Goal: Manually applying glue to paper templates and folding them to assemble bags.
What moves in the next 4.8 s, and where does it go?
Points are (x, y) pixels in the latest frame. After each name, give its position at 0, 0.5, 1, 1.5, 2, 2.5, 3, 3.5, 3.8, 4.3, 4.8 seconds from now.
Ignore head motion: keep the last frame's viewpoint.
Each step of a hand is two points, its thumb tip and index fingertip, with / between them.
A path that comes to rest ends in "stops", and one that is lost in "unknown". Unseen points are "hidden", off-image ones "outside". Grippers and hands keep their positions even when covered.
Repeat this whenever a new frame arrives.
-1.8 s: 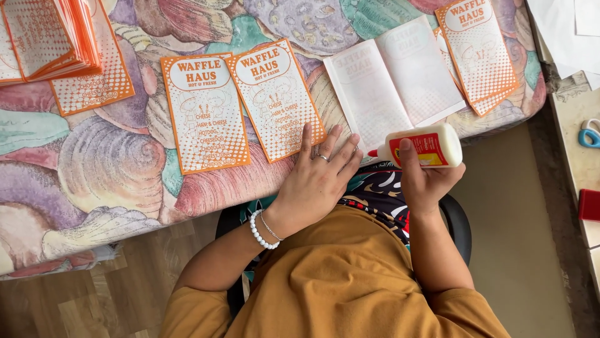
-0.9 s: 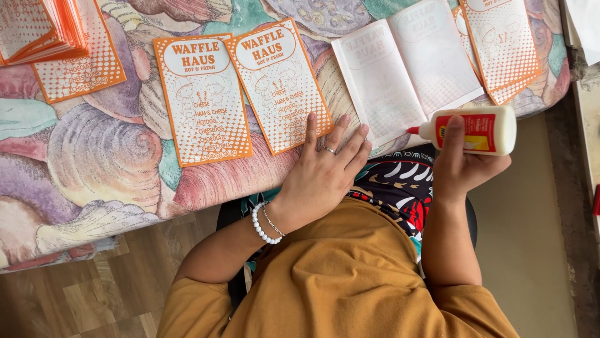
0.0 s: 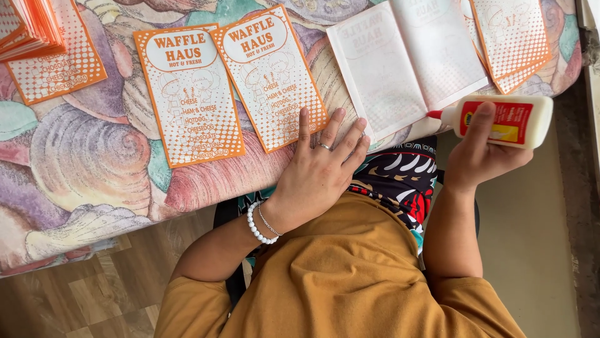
white glue bottle with red tip: (499, 120) (504, 140) (449, 144) (481, 130) (551, 135) (559, 158) (538, 154) (520, 145) (526, 143) (413, 130) (416, 138)
orange and white Waffle Haus paper bag: (408, 58) (408, 58) (408, 58) (408, 58) (408, 58) (394, 60) (373, 30) (376, 44) (372, 52) stops
left hand: (354, 171)/(368, 138) (353, 172)/(366, 137) (352, 170)/(364, 138) (353, 167)/(366, 137) (365, 161)/(385, 138) (393, 42)/outside (352, 15)/(339, 6) (336, 42)/outside (357, 122)/(367, 105) (352, 131)/(358, 117) (352, 130)/(357, 115)
right hand: (490, 106)/(497, 120) (497, 128)/(521, 135) (439, 129)/(448, 136) (473, 114)/(478, 121) (557, 120)/(538, 128) (573, 148)/(544, 152) (549, 149)/(541, 144) (527, 140)/(527, 132) (523, 136)/(530, 127) (387, 129)/(411, 114) (393, 130)/(426, 121)

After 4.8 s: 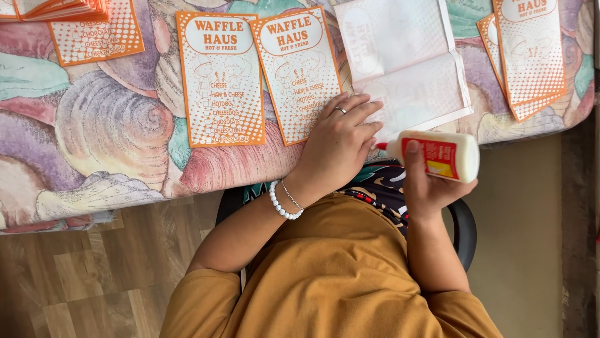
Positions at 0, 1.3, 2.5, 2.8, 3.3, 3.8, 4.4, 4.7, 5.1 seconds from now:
white glue bottle with red tip: (435, 155) (491, 140) (556, 136) (594, 151) (594, 126) (588, 113) stops
orange and white Waffle Haus paper bag: (403, 66) (403, 66) (403, 66) (403, 66) (400, 61) (390, 57) (387, 52) (410, 61) (437, 101)
left hand: (374, 139)/(381, 125) (369, 132)/(379, 128) (376, 135)/(384, 129) (391, 134)/(389, 130) (378, 58)/outside (373, 48)/outside (370, 27)/outside (394, 39)/outside (443, 60)/(430, 35)
right hand: (412, 145)/(447, 140) (477, 125)/(505, 130) (546, 117)/(560, 124) outside/(577, 139) outside (574, 165)/(585, 164) (481, 160)/(501, 157) (459, 157)/(476, 150) (432, 156)/(447, 144)

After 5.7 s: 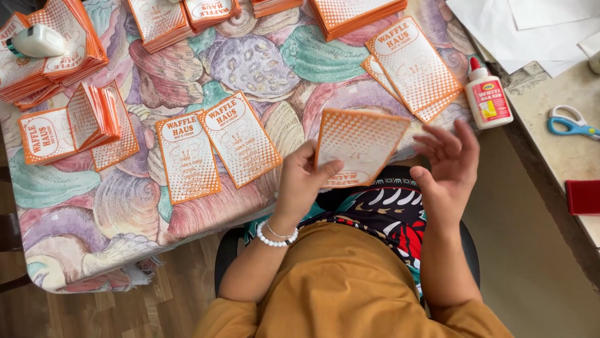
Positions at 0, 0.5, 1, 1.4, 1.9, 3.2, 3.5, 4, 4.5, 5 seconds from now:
orange and white Waffle Haus paper bag: (358, 148) (368, 170) (370, 178) (343, 170) (344, 175) (347, 157) (349, 157) (345, 146) (340, 151) (341, 150)
left hand: (348, 163)/(335, 156) (343, 150)/(341, 143) (337, 158)/(342, 152) (331, 155)/(332, 153) (321, 159)/(324, 155) (283, 145)/(284, 139) (287, 146)/(289, 143) (313, 172)/(308, 145) (316, 178)/(311, 145) (313, 179)/(306, 145)
right hand: (408, 167)/(462, 121) (397, 159)/(449, 122) (406, 155)/(458, 122) (343, 150)/(348, 152) (349, 148)/(358, 151) (407, 137)/(445, 104) (410, 129)/(444, 103) (363, 113)/(375, 91) (341, 139)/(336, 121) (409, 128)/(410, 118)

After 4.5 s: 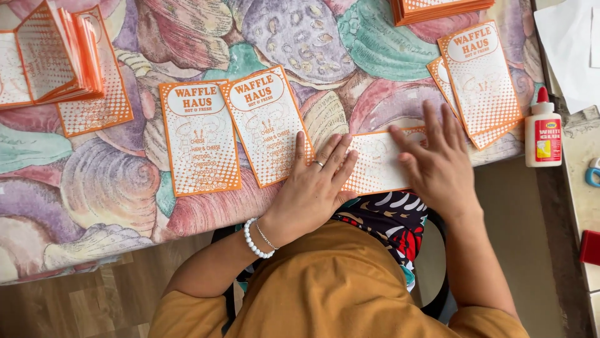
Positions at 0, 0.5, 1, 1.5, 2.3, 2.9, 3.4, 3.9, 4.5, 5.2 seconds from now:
white glue bottle with red tip: (543, 136) (543, 136) (543, 136) (543, 136) (543, 136) (543, 136) (597, 161) (561, 182) (391, 180) (414, 177)
orange and white Waffle Haus paper bag: (382, 161) (386, 162) (416, 194) (497, 78) (488, 86) stops
orange and white Waffle Haus paper bag: (268, 125) (268, 125) (268, 125) (271, 122) (368, 132) (378, 128) (374, 119) stops
left hand: (361, 195)/(357, 153) (357, 195)/(355, 153) (341, 200)/(331, 171) (306, 171)/(308, 169) (354, 189)/(325, 167) (339, 213)/(335, 180) (333, 211)/(333, 180) (331, 203)/(336, 179) (319, 202)/(332, 181) (318, 203)/(330, 181)
right hand: (398, 156)/(390, 129) (477, 159)/(476, 147) (424, 209)/(433, 193) (519, 79)/(554, 17) (378, 208)/(384, 164) (511, 191)/(550, 135) (570, 157)/outside outside (371, 171)/(394, 178) (397, 167)/(428, 168)

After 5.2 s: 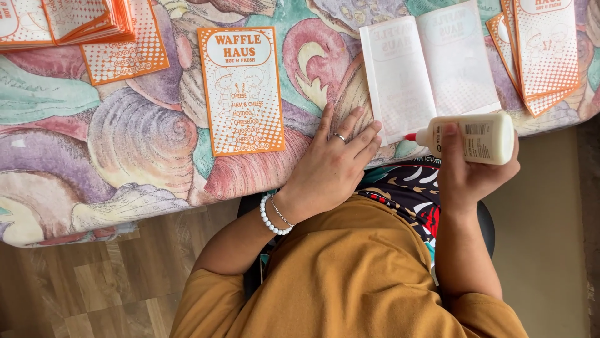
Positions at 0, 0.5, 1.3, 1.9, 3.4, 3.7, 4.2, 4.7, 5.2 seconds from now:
white glue bottle with red tip: (469, 137) (489, 136) (491, 142) (469, 159) (497, 132) (565, 147) (571, 138) (436, 143) (450, 142)
orange and white Waffle Haus paper bag: (429, 69) (429, 69) (429, 69) (429, 69) (429, 73) (418, 62) (407, 62) (403, 68) (403, 68)
left hand: (366, 162)/(379, 139) (367, 162)/(379, 139) (365, 162)/(378, 138) (365, 162)/(376, 142) (381, 79)/(405, 70) (369, 96)/(390, 84) (400, 122)/(404, 101) (374, 137)/(381, 117) (368, 133)/(381, 115)
right hand: (451, 126)/(485, 127) (475, 125)/(523, 126) (475, 132)/(523, 146) (451, 152)/(507, 166) (491, 118)/(488, 133) (571, 136)/(578, 137) (573, 126)/(569, 132) (415, 137)/(440, 130) (430, 137)/(485, 136)

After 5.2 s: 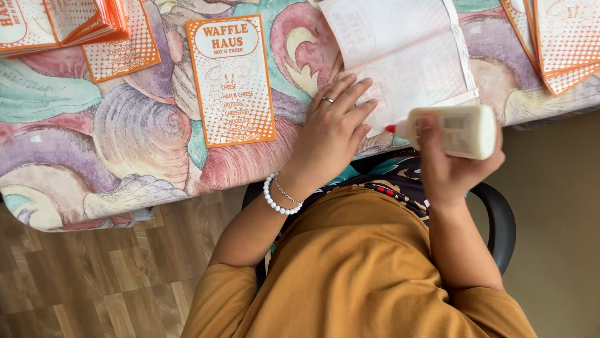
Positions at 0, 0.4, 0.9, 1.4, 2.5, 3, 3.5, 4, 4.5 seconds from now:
white glue bottle with red tip: (449, 131) (453, 134) (428, 141) (491, 130) (527, 120) (517, 126) (538, 121) (541, 122) outside
left hand: (363, 123)/(375, 104) (361, 122)/(374, 102) (361, 123)/(375, 102) (362, 124)/(375, 103) (362, 125)/(374, 104) (363, 124)/(373, 103) (363, 123)/(374, 103) (364, 125)/(374, 105) (370, 105)/(365, 88)
right hand: (429, 125)/(488, 122) (433, 123)/(491, 123) (406, 132)/(465, 126) (472, 120)/(532, 134) (517, 108)/(576, 122) (502, 115)/(564, 132) (524, 111)/(585, 127) (528, 112)/(586, 131) outside

